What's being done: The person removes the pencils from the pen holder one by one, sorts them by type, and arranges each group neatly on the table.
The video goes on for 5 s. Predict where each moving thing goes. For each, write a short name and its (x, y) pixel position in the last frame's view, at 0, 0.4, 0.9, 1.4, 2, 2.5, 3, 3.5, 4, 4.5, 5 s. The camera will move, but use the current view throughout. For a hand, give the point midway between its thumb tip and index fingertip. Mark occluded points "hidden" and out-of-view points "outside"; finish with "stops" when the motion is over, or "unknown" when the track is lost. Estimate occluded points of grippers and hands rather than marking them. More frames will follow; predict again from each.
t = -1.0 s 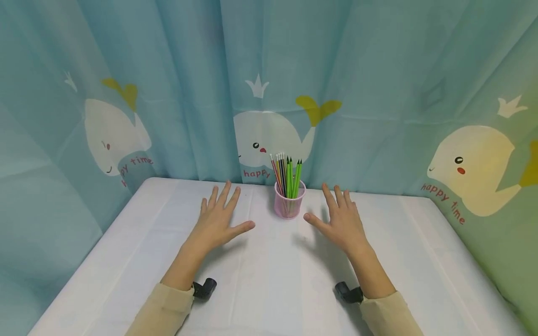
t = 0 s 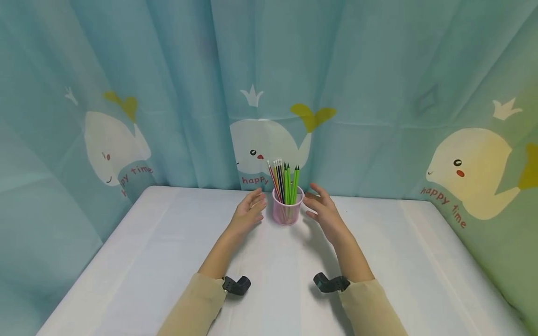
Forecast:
pink mesh pen holder with pencils: (287, 206) (287, 206) (287, 207) (287, 209) (286, 214) (284, 217) (284, 220) (284, 222) (284, 225) (285, 227) (284, 234)
left hand: (263, 195) (270, 196) (277, 200) (277, 204) (277, 208) (277, 212) (276, 215) (276, 216) (276, 218) (276, 221) (275, 228)
right hand: (308, 192) (301, 200) (298, 203) (297, 206) (296, 212) (296, 213) (295, 216) (295, 218) (295, 221) (296, 224) (296, 232)

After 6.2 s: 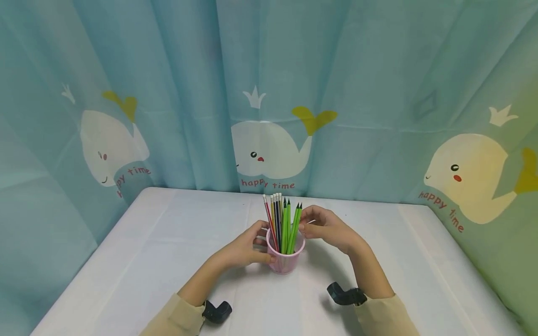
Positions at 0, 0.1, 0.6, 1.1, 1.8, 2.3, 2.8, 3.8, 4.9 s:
green pencil: (296, 229) (296, 229) (294, 229) (299, 227) (316, 210) (326, 213) (324, 221) (317, 239) (307, 246)
right hand: (299, 227) (297, 226) (295, 224) (301, 218) (319, 201) (328, 192) (324, 200) (315, 219) (311, 220)

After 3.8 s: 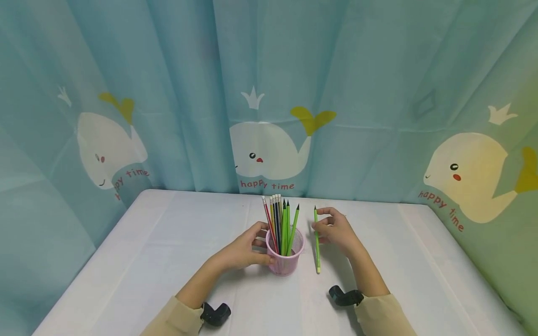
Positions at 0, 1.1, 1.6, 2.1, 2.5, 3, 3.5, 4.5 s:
green pencil: (317, 240) (306, 247) stops
green pencil: (293, 230) (293, 230) (294, 230) (295, 230) (297, 229) (301, 225) (307, 217) (323, 218)
right hand: (315, 219) (311, 221) (297, 224) (296, 228) (298, 225) (304, 220) (312, 210) (322, 203)

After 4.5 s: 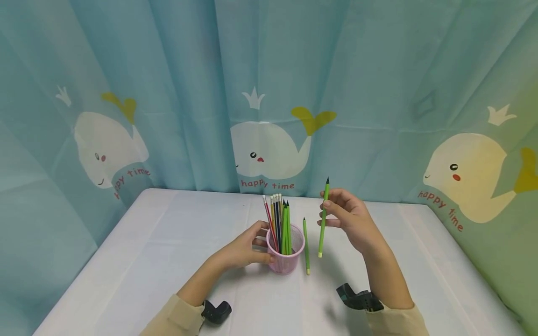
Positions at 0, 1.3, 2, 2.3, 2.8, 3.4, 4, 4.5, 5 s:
green pencil: (324, 217) (322, 236) (321, 242) (321, 243) (310, 246) stops
right hand: (322, 203) (320, 216) (319, 223) (318, 225) (317, 225) (307, 220) (290, 225) stops

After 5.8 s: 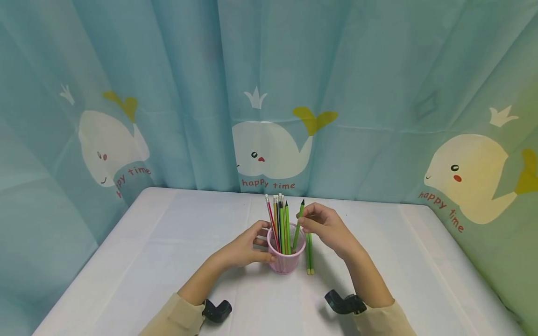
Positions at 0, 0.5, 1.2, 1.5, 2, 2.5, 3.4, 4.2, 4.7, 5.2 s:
green pencil: (298, 225) (303, 220) (318, 206) (324, 203) (327, 206) (325, 213) (322, 232) (316, 242) (314, 246) (314, 246)
right hand: (300, 222) (307, 214) (320, 201) (327, 198) (329, 198) (327, 202) (321, 216) (318, 225) (313, 218) (288, 221)

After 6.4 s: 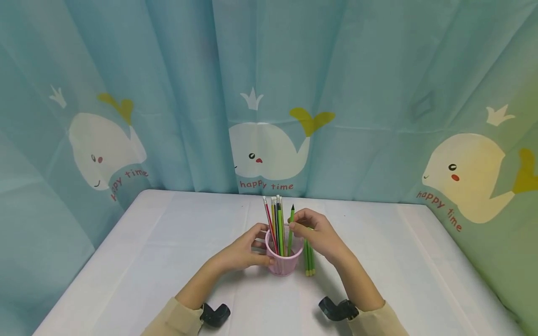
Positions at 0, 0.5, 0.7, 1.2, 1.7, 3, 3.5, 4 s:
green pencil: (291, 231) (295, 226) (297, 223) (303, 218) (310, 214) (326, 220) (326, 230) (325, 237)
right hand: (290, 226) (296, 220) (298, 218) (305, 211) (313, 204) (327, 203) (326, 212) (323, 218)

